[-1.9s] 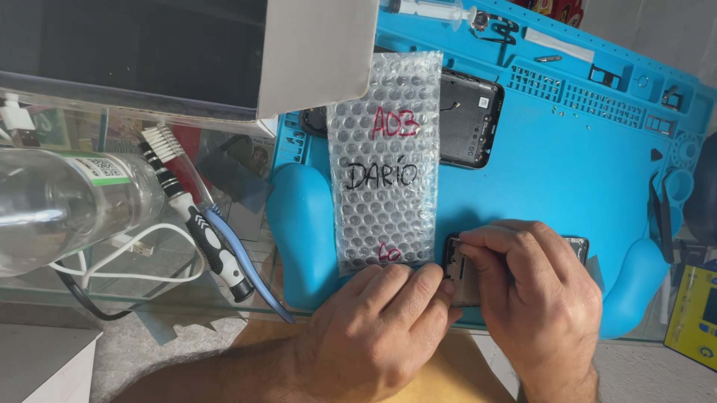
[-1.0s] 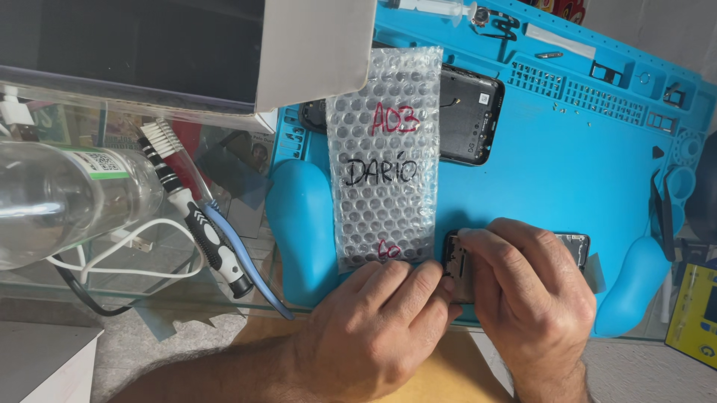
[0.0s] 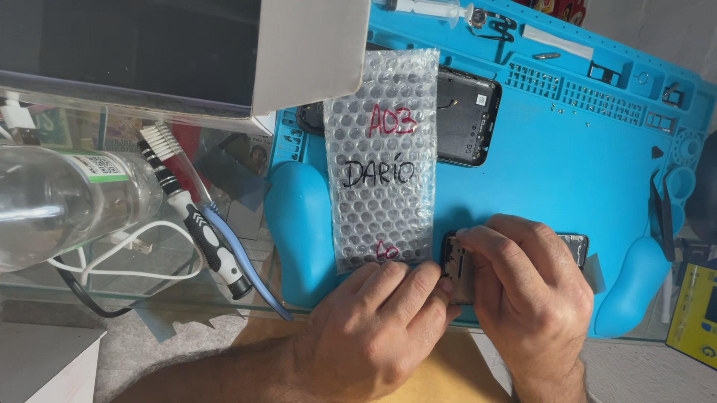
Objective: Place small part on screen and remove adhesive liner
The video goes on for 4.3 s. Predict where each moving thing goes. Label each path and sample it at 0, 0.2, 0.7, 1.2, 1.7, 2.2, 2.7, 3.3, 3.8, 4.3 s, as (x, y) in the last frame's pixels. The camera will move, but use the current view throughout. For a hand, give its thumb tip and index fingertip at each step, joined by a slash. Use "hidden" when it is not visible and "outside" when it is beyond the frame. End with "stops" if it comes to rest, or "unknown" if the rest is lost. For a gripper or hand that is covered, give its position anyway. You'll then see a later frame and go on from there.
right hand: (489, 234)/(464, 237) (488, 234)/(465, 237) (485, 227)/(470, 240) (476, 232)/(468, 240) (479, 234)/(466, 237) (480, 235)/(467, 237) (479, 247)/(475, 240) (466, 239)/(470, 243) (463, 239)/(474, 253) (464, 241)/(474, 257)

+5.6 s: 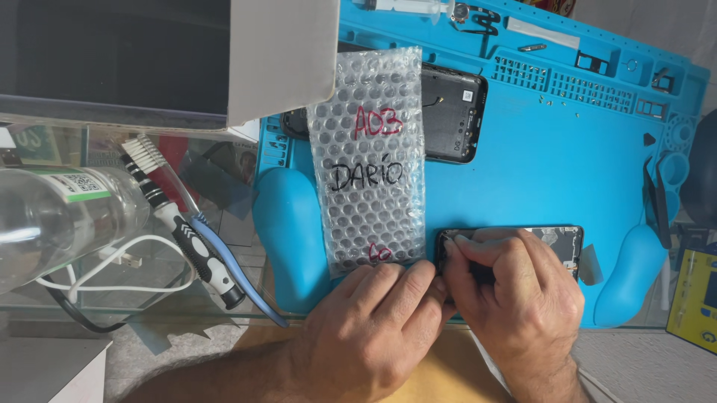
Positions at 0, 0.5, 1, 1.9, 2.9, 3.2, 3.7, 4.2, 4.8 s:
phone screen panel with silver and black back: (509, 263) (509, 263) (509, 263) (525, 254) (521, 252) (517, 248) stops
tiny thin metal part: hidden (466, 241) (492, 266) (506, 280) (489, 316) (478, 312) (468, 308) stops
left hand: (452, 305)/(432, 300) (458, 309)/(443, 282) (448, 252)/(429, 253) (467, 319)/(445, 273) (479, 278)/(529, 260) (472, 303)/(515, 262) (472, 297)/(512, 262) stops
right hand: (455, 235)/(470, 254) (477, 241)/(497, 251) (507, 260)/(512, 270) (526, 280)/(526, 282) (501, 316)/(506, 317) (488, 310)/(494, 314) (478, 313)/(494, 317) (479, 304)/(492, 310) (481, 305)/(486, 309)

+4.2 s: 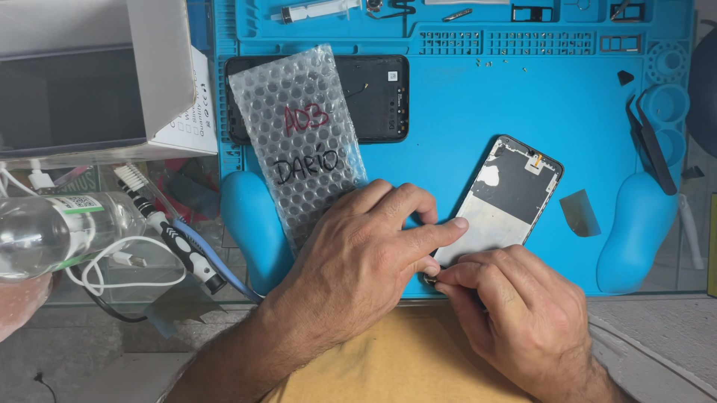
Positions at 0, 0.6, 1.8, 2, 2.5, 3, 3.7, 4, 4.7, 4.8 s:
tiny thin metal part: (431, 280) (432, 281) (431, 283) (432, 284) (449, 279) (466, 275) (462, 266) (454, 259) (452, 253) (451, 253)
left hand: (440, 266)/(462, 227) (440, 265)/(461, 231) (436, 264)/(460, 233) (429, 251)/(451, 253) (428, 271)/(411, 292) (430, 281)/(422, 305) (413, 285)/(419, 293) (410, 290)/(417, 289) (419, 282)/(417, 288) (421, 283)/(420, 290)
right hand: (442, 274)/(456, 278) (443, 275)/(451, 278) (448, 272)/(449, 281) (447, 274)/(450, 281) (452, 277)/(452, 283) (488, 266)/(483, 272) (485, 260)/(481, 266) (477, 257)/(476, 261) (474, 251)/(474, 256) (471, 253)/(474, 259)

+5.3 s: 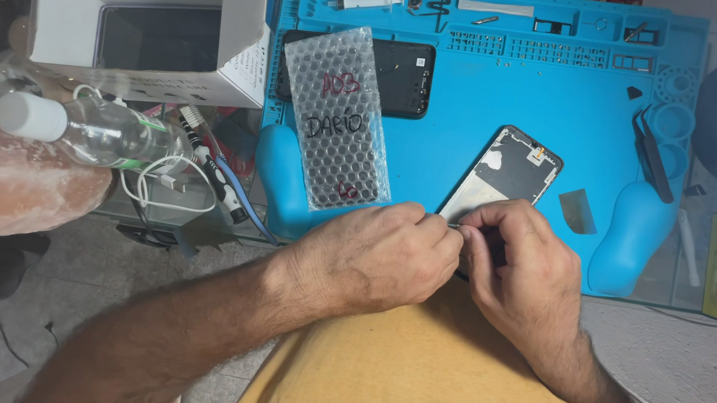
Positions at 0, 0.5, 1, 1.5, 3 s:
tiny thin metal part: (454, 225) (454, 224) (454, 223) (451, 222) (478, 243)
left hand: (436, 248)/(428, 263) (446, 239)/(435, 256) (423, 224)/(416, 243) (410, 236)/(408, 237) (340, 278)/(338, 286)
right hand: (474, 230)/(474, 229) (477, 231)/(477, 229) (470, 227)/(474, 226) (472, 226)/(474, 226) (490, 239)/(496, 242)

